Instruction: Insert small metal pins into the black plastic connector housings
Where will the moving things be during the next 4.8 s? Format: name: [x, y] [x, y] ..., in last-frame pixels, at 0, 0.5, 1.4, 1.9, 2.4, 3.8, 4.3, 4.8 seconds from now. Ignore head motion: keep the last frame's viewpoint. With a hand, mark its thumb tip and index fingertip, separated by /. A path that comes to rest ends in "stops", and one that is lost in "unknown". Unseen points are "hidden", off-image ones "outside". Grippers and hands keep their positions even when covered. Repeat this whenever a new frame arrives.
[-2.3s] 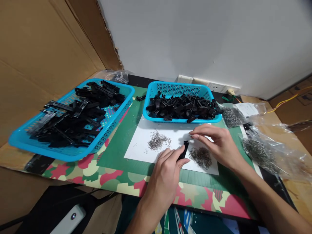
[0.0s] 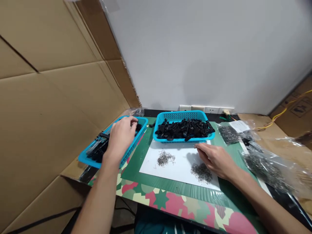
black plastic connector housing: hidden hidden hidden [123, 136] [185, 163] [189, 165] stops
thin metal pin: hidden hidden hidden [200, 148] [190, 162] [195, 158] [197, 165] [190, 152]
left hand: [137, 122]/[139, 122] [129, 127]/[129, 129] [124, 126]/[123, 125] [129, 136]/[128, 135] [185, 164]/[188, 172] [191, 174]/[194, 161] [187, 173]/[193, 162] [187, 173]/[194, 162]
right hand: [200, 151]/[195, 151] [203, 150]/[198, 154] [196, 157]/[199, 161] [193, 153]/[197, 157] [188, 164]/[189, 166] [196, 160]/[195, 161] [193, 160]/[195, 163] [196, 153]/[189, 154]

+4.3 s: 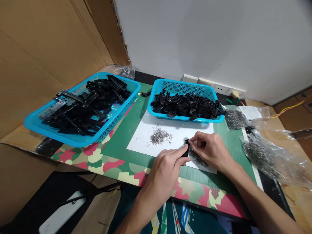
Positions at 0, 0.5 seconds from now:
thin metal pin: [194, 148] [191, 135]
right hand: [190, 142]/[192, 145] [197, 136]/[188, 136]

